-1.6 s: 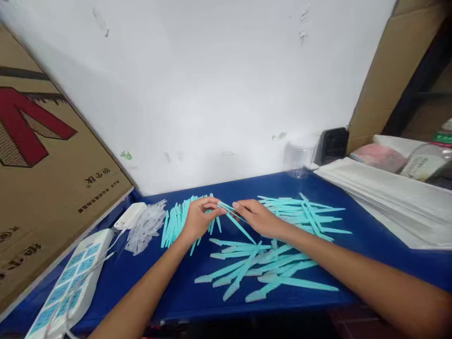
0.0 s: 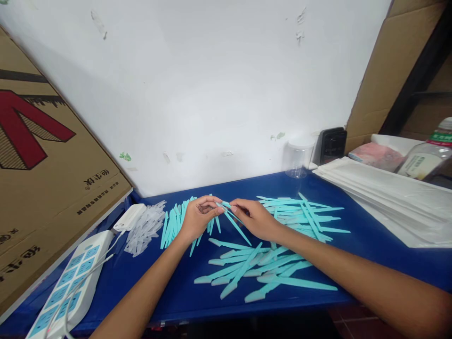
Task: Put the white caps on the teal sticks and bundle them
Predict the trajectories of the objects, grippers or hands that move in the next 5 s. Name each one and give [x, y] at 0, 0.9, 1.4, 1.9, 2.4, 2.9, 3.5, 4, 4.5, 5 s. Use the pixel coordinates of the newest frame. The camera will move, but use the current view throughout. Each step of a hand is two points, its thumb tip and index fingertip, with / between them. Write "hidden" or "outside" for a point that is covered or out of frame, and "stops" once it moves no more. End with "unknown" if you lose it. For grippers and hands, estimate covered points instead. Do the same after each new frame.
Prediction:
bunch of teal sticks: [233, 218] [232, 216] [227, 205] [225, 207] [225, 208] [219, 208] [218, 204] [217, 206] [219, 210] [222, 214]
left hand: [224, 210]/[221, 203] [220, 205]/[217, 196] [219, 199]/[223, 198] [217, 197]/[222, 197] [217, 197]/[218, 192] [205, 191]/[205, 188] [201, 190]/[201, 187] [200, 191]/[201, 188] [204, 192]/[204, 187] [211, 194]/[212, 190]
right hand: [232, 207]/[232, 217] [227, 212]/[216, 209] [232, 208]/[221, 198] [230, 213]/[217, 200] [229, 216]/[218, 202] [227, 217]/[234, 230] [229, 210]/[226, 221] [226, 215]/[223, 222] [224, 224]/[226, 233] [225, 220]/[228, 238]

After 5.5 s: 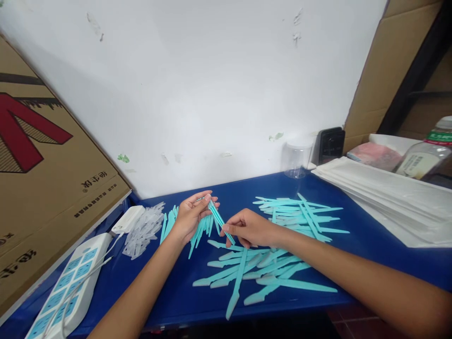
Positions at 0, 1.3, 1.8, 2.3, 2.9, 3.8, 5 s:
bunch of teal sticks: [220, 221] [227, 225] [225, 225] [226, 221] [232, 207] [229, 209] [229, 211]
left hand: [211, 197]/[211, 192] [219, 200]/[226, 203] [217, 201]/[221, 198] [219, 198]/[221, 196] [235, 193]/[236, 185] [233, 196]/[232, 192] [219, 187]/[220, 189]
right hand: [222, 228]/[223, 242] [221, 227]/[224, 238] [220, 231]/[226, 240] [220, 223]/[224, 236] [227, 212]/[229, 217] [224, 220]/[239, 225] [223, 216]/[227, 224]

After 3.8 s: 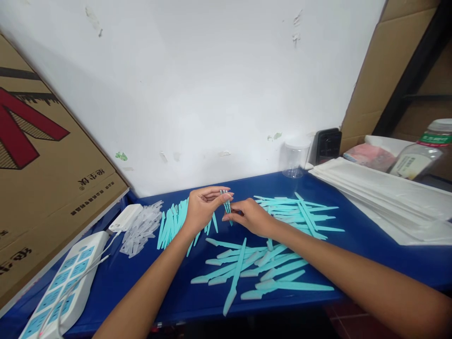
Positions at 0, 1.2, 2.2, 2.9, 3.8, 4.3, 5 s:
translucent white caps: hidden [214, 189] [167, 183] hidden hidden hidden hidden
left hand: [232, 195]/[230, 191] [218, 186]/[219, 187] [167, 176]/[169, 178] [156, 213]/[149, 212] [228, 199]/[231, 206] [228, 199]/[229, 206] [172, 224]/[155, 228]
right hand: [222, 218]/[237, 223] [222, 214]/[226, 222] [225, 215]/[230, 224] [228, 214]/[232, 223] [227, 210]/[223, 217] [223, 214]/[228, 217] [216, 215]/[227, 216]

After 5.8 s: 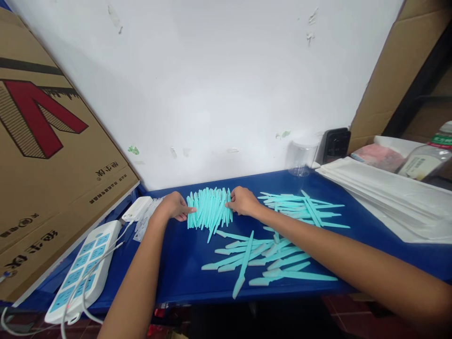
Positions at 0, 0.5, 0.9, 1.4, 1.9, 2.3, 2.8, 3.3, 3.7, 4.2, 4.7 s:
pile of uncapped teal sticks: [208, 209] [212, 206] [217, 204] [223, 205] stops
bunch of teal sticks: hidden hidden hidden [241, 260] [244, 247] [235, 227] [237, 225] [246, 190] [240, 195] stops
left hand: [201, 213]/[188, 214] [200, 200]/[188, 207] [206, 190]/[198, 197] [213, 189]/[206, 194] [212, 189]/[207, 195] [212, 189]/[207, 194] [212, 189]/[208, 195] [226, 193]/[227, 197] [231, 197]/[232, 197] [230, 194]/[227, 191] [231, 195]/[225, 192]
right hand: [225, 206]/[231, 203] [231, 209]/[237, 207] [247, 249]/[240, 235] [241, 268]/[244, 261] [242, 253]/[250, 249] [239, 225]/[243, 228] [244, 241]/[251, 231] [240, 199]/[248, 202] [238, 201]/[246, 206] [240, 193]/[249, 206] [238, 191]/[246, 202]

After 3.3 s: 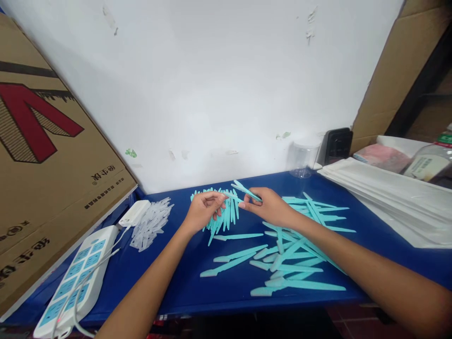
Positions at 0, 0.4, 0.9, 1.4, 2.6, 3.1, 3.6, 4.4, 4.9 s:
bunch of teal sticks: [246, 194] [239, 199] [239, 202] [239, 200] [242, 211] [243, 210] [237, 200] [236, 201] [234, 203]
left hand: [225, 197]/[227, 201] [231, 201]/[231, 201] [230, 199]/[226, 194] [230, 199]/[224, 196] [232, 199]/[225, 194] [232, 199]/[231, 193] [232, 198]/[231, 193] [233, 196]/[233, 186] [227, 193]/[227, 185]
right hand: [239, 203]/[248, 207] [237, 205]/[247, 211] [240, 197]/[250, 210] [237, 195]/[246, 206] [238, 198]/[239, 213] [239, 200]/[239, 215] [239, 200]/[247, 216] [239, 208]/[233, 206] [237, 205]/[242, 220]

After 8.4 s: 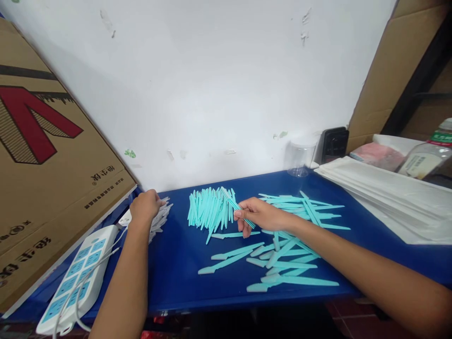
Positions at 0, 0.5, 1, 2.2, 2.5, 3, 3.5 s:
bunch of teal sticks: [237, 207] [237, 209] [235, 212] [231, 198] [240, 191] [248, 192] [244, 193]
translucent white cap: hidden hidden [222, 201] [187, 185] [171, 190] hidden hidden
left hand: [165, 201]/[158, 201] [182, 188]/[180, 188] [222, 197]/[225, 199] [188, 179]/[191, 182] [172, 188]/[170, 192] [172, 200]/[168, 203] [191, 199]/[186, 203]
right hand: [232, 214]/[240, 225] [232, 216]/[238, 228] [231, 217]/[236, 228] [238, 201]/[247, 222] [242, 192]/[246, 211] [248, 193]/[254, 210] [243, 201]/[248, 219]

